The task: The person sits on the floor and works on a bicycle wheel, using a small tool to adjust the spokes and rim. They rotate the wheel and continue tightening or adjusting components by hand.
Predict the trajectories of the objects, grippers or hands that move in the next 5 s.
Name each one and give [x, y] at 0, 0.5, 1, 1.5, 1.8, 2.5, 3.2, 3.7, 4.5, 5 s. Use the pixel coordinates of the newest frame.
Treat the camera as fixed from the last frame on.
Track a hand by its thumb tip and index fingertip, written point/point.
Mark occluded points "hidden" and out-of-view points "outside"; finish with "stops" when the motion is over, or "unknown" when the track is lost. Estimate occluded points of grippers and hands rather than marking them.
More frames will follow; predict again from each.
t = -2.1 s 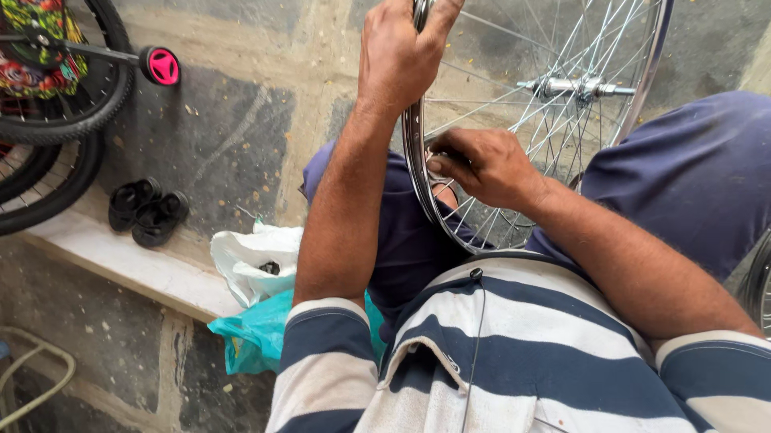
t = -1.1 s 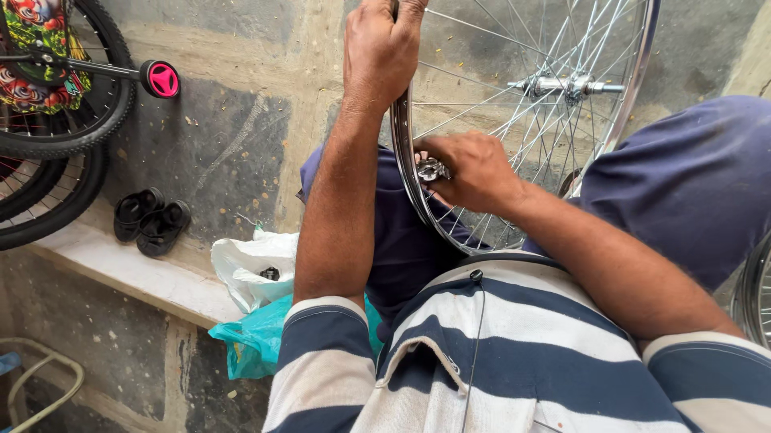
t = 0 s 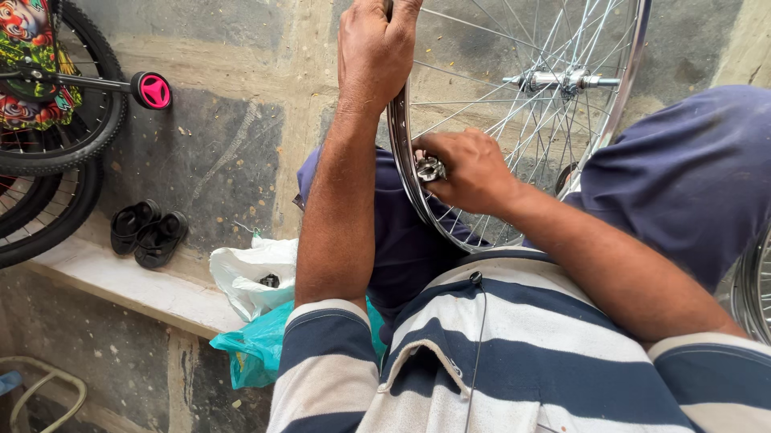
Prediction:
small round metal spoke wrench: [429, 170] [424, 165] [429, 166] [423, 159] [443, 148] [436, 157] [430, 160] [431, 158] [437, 149] [435, 152]
right hand: [433, 179]/[431, 152] [422, 185]/[418, 162] [428, 180]/[432, 154] [431, 170]/[430, 157] [448, 169]/[449, 154] [431, 177]/[428, 150] [428, 178]/[429, 157] [425, 175]/[422, 139] [444, 162]/[444, 148] [437, 171]/[432, 137]

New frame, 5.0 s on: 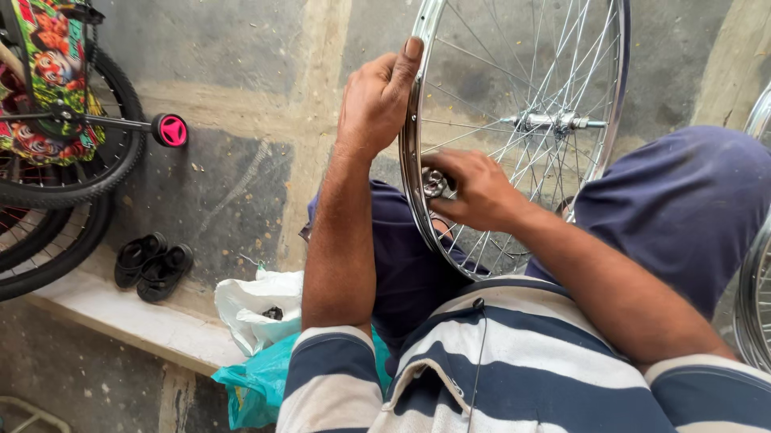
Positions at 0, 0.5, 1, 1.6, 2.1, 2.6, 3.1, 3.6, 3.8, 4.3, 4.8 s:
left hand: [416, 41]/[403, 93] [417, 45]/[406, 89] [416, 47]/[405, 91] [415, 46]/[404, 96] [433, 43]/[418, 47] [427, 67]/[400, 108] [412, 58]/[394, 106] [414, 55]/[392, 104] [411, 59]/[392, 104] [412, 52]/[393, 102] [442, 27]/[427, 41]
right hand: [436, 200]/[430, 169] [427, 202]/[430, 180] [435, 203]/[435, 171] [430, 202]/[432, 181] [432, 198]/[430, 184] [439, 191]/[433, 186] [430, 208]/[429, 188] [433, 209]/[429, 178] [429, 210]/[433, 191] [426, 207]/[425, 175] [438, 216]/[440, 200]

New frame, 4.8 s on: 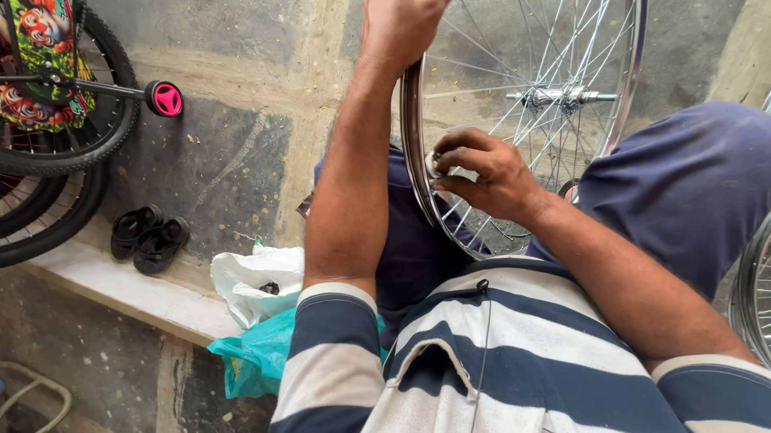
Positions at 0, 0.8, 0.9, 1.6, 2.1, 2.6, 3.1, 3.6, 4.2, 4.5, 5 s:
chrome spoked bicycle wheel: [552, 96] [561, 86] [560, 89] [562, 91] [557, 96] [542, 101] [568, 94] [561, 96] stops
small round metal spoke wrench: [432, 165] [442, 148] [441, 146] [439, 149] [440, 154] [426, 162] [443, 151] [444, 157] stops
left hand: outside/[435, 5] [451, 14]/[419, 39] [451, 14]/[424, 37] [451, 18]/[431, 37] [454, 19]/[431, 34] outside [454, 30]/[431, 25] [455, 22]/[435, 29] stops
right hand: [440, 190]/[443, 174] [439, 163]/[437, 129] [436, 165]/[438, 138] [436, 172]/[436, 148] [435, 167]/[433, 135] [433, 179]/[434, 167] [451, 157]/[447, 148] [439, 176]/[438, 150] [440, 178]/[438, 144] [443, 177]/[441, 148] [437, 176]/[436, 154]

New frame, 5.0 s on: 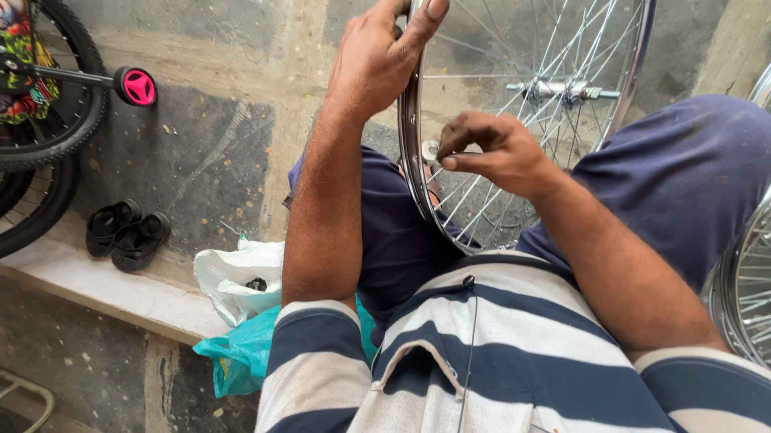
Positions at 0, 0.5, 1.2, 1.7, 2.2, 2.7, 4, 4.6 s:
chrome spoked bicycle wheel: [552, 89] [550, 89] [548, 86] [541, 85] [535, 85] [528, 85] [540, 86] [542, 87]
small round metal spoke wrench: [431, 152] [432, 153] [430, 148] [422, 151] [427, 172] [436, 143] [426, 142] [444, 154]
left hand: [439, 7]/[421, 13] [437, 6]/[421, 12] [437, 6]/[420, 8] [415, 11]/[400, 27] unknown
right hand: [425, 171]/[425, 147] [426, 168]/[433, 143] [424, 175]/[417, 145] [425, 166]/[437, 149] [429, 187]/[421, 161] [438, 159]/[434, 140] [422, 161]/[420, 126] [446, 168]/[443, 150]

